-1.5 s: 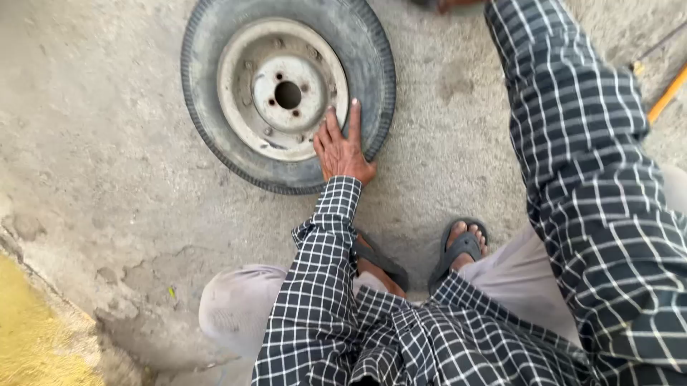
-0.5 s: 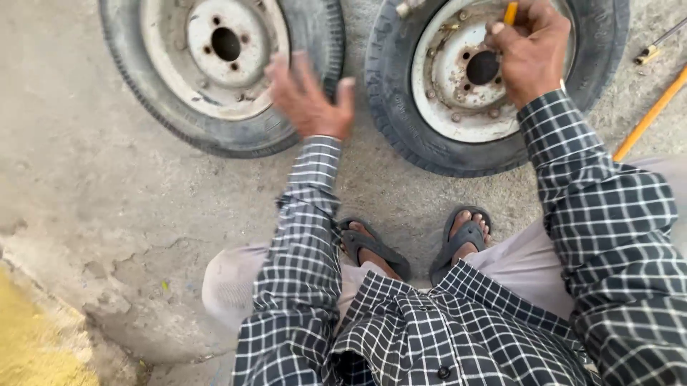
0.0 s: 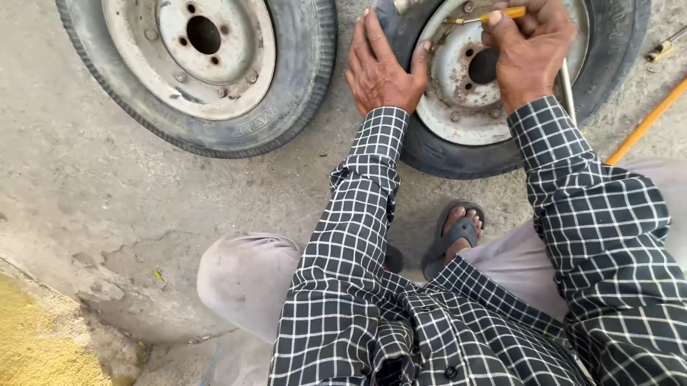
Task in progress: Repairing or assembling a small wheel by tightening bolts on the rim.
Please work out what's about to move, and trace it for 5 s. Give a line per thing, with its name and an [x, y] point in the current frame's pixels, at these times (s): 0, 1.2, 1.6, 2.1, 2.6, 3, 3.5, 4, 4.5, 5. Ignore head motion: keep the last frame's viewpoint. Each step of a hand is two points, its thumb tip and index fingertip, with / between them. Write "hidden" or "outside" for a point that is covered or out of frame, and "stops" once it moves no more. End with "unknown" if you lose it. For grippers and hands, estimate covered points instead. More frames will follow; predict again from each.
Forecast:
small orange-handled valve tool: [497, 15] [478, 25] [475, 26] [471, 30] [467, 27] [471, 27] [471, 27] [469, 30] [481, 30] [481, 31]
right hand: [497, 13]/[506, 5] [478, 31]/[492, 32] [476, 29]/[490, 40] [480, 38]/[490, 35] [478, 31]/[485, 32] [474, 33]/[482, 15] [482, 34]/[489, 29] [481, 32]/[483, 35] [479, 36]/[477, 32] [474, 35]/[477, 20]

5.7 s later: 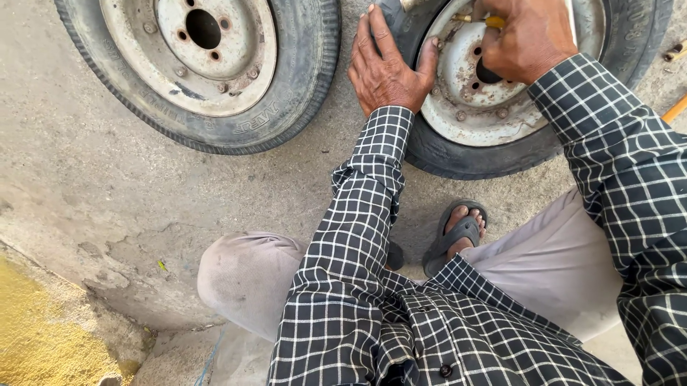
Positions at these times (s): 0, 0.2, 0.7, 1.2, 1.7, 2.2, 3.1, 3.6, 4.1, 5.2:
left hand: [430, 43]/[374, 7] [430, 43]/[374, 7] [430, 44]/[374, 8] [404, 42]/[374, 14] [406, 40]/[375, 12] [405, 41]/[374, 13] [407, 40]/[375, 12] [408, 38]/[375, 9] [404, 36]/[371, 6] [401, 25]/outside
right hand: [489, 29]/[488, 12] [490, 26]/[496, 15] [492, 29]/[489, 24] [490, 29]/[494, 18] [482, 29]/[487, 13] [486, 25]/[494, 8] [487, 21]/[486, 11] [502, 19]/[509, 28] [474, 20]/[476, 10] [660, 11]/[657, 14]

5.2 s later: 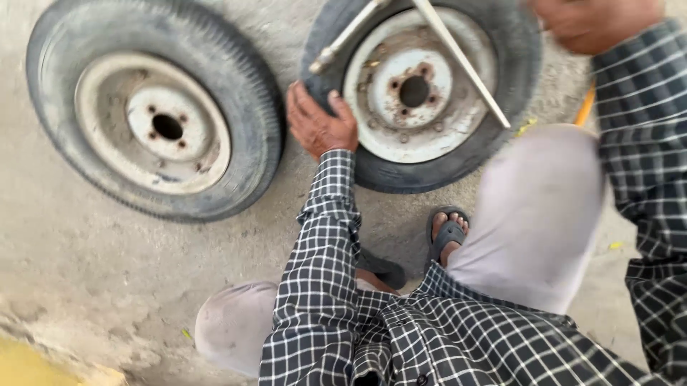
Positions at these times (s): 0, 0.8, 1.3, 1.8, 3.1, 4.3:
dark tire on rusty white rim: [414, 91] [414, 91] [414, 91] [405, 86] [426, 62] [424, 68]
steel T-handle socket wrench: [427, 10] [427, 10] [427, 19] [552, 121] [618, 185] [482, 139]
left hand: [329, 93]/[294, 80] [328, 87]/[290, 74] [330, 82]/[290, 69] [392, 115]/[401, 101] [470, 55]/[454, 57] [477, 129]/[476, 116]
right hand: [526, 27]/[527, 29] [588, 60]/[603, 53] [437, 55]/[447, 21] [528, 40]/[529, 53] [652, 137]/[659, 137] [483, 183]/[489, 189]

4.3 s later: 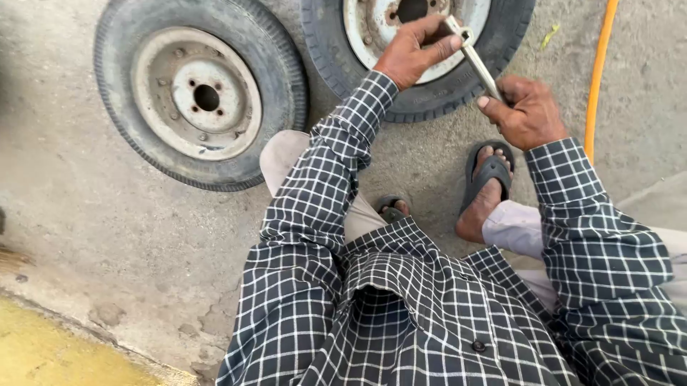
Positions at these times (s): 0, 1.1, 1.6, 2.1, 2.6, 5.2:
steel T-handle socket wrench: [478, 64] [469, 53] [493, 41] [492, 32] [501, 24] [447, 50]
left hand: [458, 45]/[459, 37] outside [356, 55]/[301, 54] [354, 64]/[294, 51] [344, 64]/[280, 41] unknown
right hand: [483, 104]/[493, 111] [456, 52]/[475, 46] [463, 55]/[490, 49] [494, 53]/[505, 21] [619, 38]/[634, 36] [471, 58]/outside

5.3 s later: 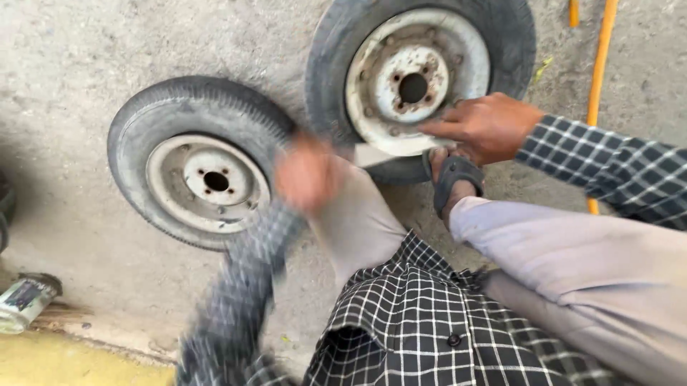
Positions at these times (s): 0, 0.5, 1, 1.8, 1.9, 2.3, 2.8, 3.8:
steel T-handle socket wrench: [440, 139] [477, 126] [499, 101] [501, 109] [500, 120] [502, 106] [498, 119] [494, 90]
left hand: [358, 151]/[340, 149] [417, 189]/[405, 190] [469, 148]/[472, 156] [437, 170]/[423, 149] [440, 172]/[437, 172] [462, 156]/[456, 143] [470, 172]/[455, 154] [345, 175]/[330, 158]
right hand: [462, 137]/[426, 107] [471, 116]/[466, 92] [470, 131]/[443, 100] [482, 147]/[460, 134] [497, 130]/[469, 116] [493, 119]/[475, 98] [492, 123]/[510, 86] [496, 129]/[479, 106]

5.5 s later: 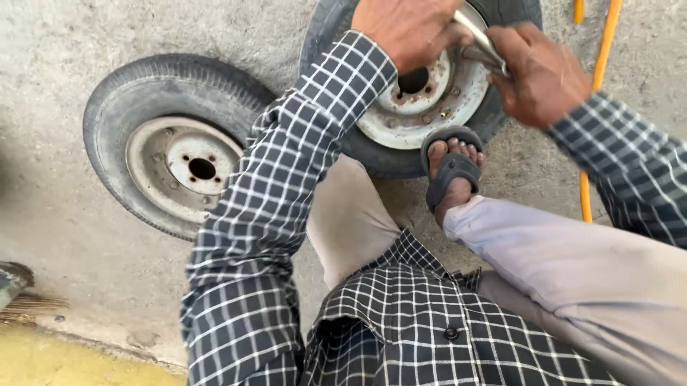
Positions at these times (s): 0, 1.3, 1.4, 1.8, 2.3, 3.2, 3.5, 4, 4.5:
steel T-handle socket wrench: [500, 64] [584, 23] [592, 19] [524, 87] [518, 86] [514, 64] [521, 84] [547, 48] [484, 36]
left hand: [467, 33]/[445, 16] [604, 88]/[608, 100] [623, 80]/[622, 85] [340, 88]/[335, 71] [305, 139]/[291, 126] [315, 135]/[311, 129] [318, 134]/[315, 128] [324, 135]/[320, 130] [322, 127]/[318, 119]
right hand: [492, 76]/[491, 36] [423, 33]/[361, 25] [444, 57]/[400, 32] [499, 102]/[537, 65] [528, 92]/[572, 39] [541, 66]/[512, 62] [564, 80]/[545, 53] [531, 47]/[551, 45] [473, 51]/[489, 17]

